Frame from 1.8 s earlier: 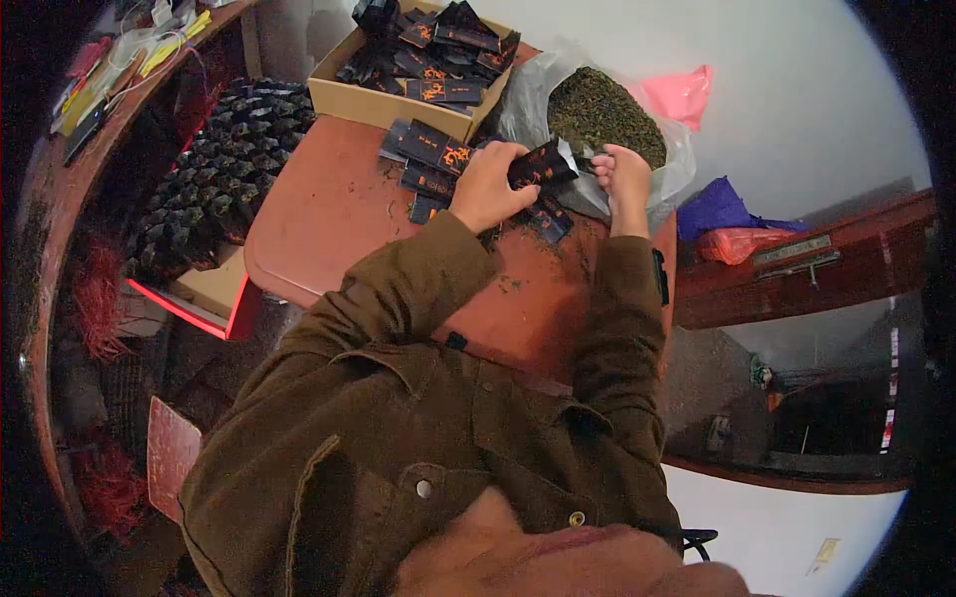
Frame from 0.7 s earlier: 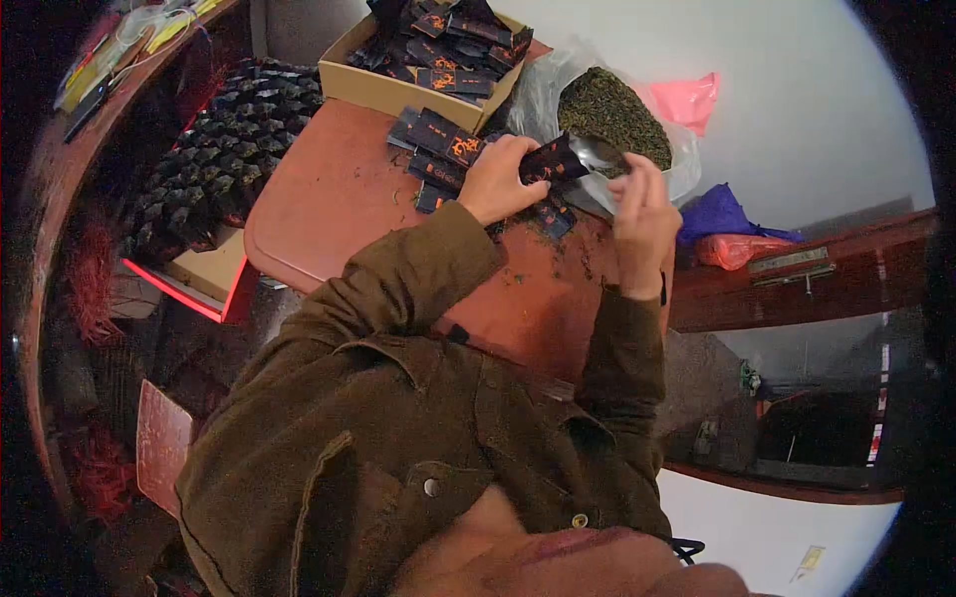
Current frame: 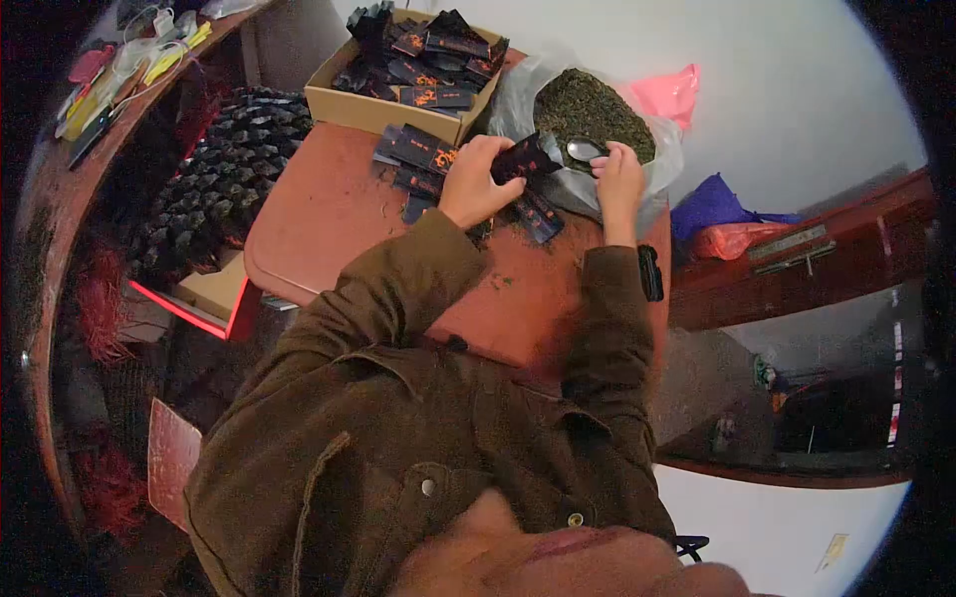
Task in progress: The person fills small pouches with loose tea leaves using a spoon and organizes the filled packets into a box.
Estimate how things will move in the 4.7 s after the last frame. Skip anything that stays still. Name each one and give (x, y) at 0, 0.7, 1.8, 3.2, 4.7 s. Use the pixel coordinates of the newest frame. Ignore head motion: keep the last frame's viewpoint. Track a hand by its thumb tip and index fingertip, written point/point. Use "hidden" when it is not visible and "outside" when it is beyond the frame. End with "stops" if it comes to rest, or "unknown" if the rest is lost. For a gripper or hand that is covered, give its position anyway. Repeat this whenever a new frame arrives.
metal spoon: (593, 154) (596, 152) (630, 220) (596, 222) (573, 226)
black tea pouch with orange print: (524, 158) (521, 159) (523, 161) (161, 262) hidden
left hand: (520, 181)/(509, 146) (514, 181)/(503, 147) (521, 183)/(511, 146) (183, 271)/(156, 272) (199, 256)/(166, 277)
right hand: (613, 150)/(606, 144) (625, 151)/(613, 145) (653, 232)/(645, 220) (621, 229)/(610, 221) (605, 224)/(594, 229)

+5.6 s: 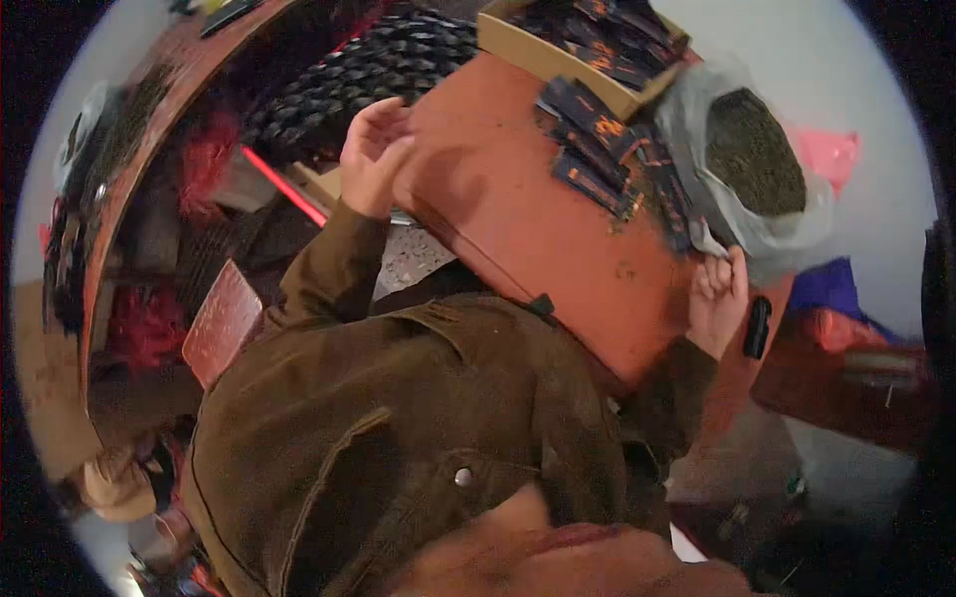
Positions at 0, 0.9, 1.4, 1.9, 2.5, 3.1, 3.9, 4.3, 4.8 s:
metal spoon: (711, 246) (709, 230) (724, 245) (719, 268) (748, 267) (731, 256) (741, 255) (731, 259) (757, 237)
black tea pouch with orange print: (674, 213) (674, 213) (674, 213) (671, 228) (705, 222) (696, 226) (697, 223) stops
left hand: (414, 141)/(392, 102) (586, 468)/(585, 537) (639, 242)/(687, 232) (649, 223)/(690, 218) (688, 236)/(721, 199) (681, 238)/(712, 209) (677, 235)/(713, 203) (688, 245)/(718, 210) (689, 237)/(709, 194)
right hand: (741, 255)/(734, 260) (721, 247)/(722, 232) (746, 258)/(740, 244) (737, 262)/(733, 258) (763, 297)/(759, 278) (746, 273)/(740, 258) (756, 287)/(754, 269) (755, 280)/(744, 264) (790, 256)/(775, 249)

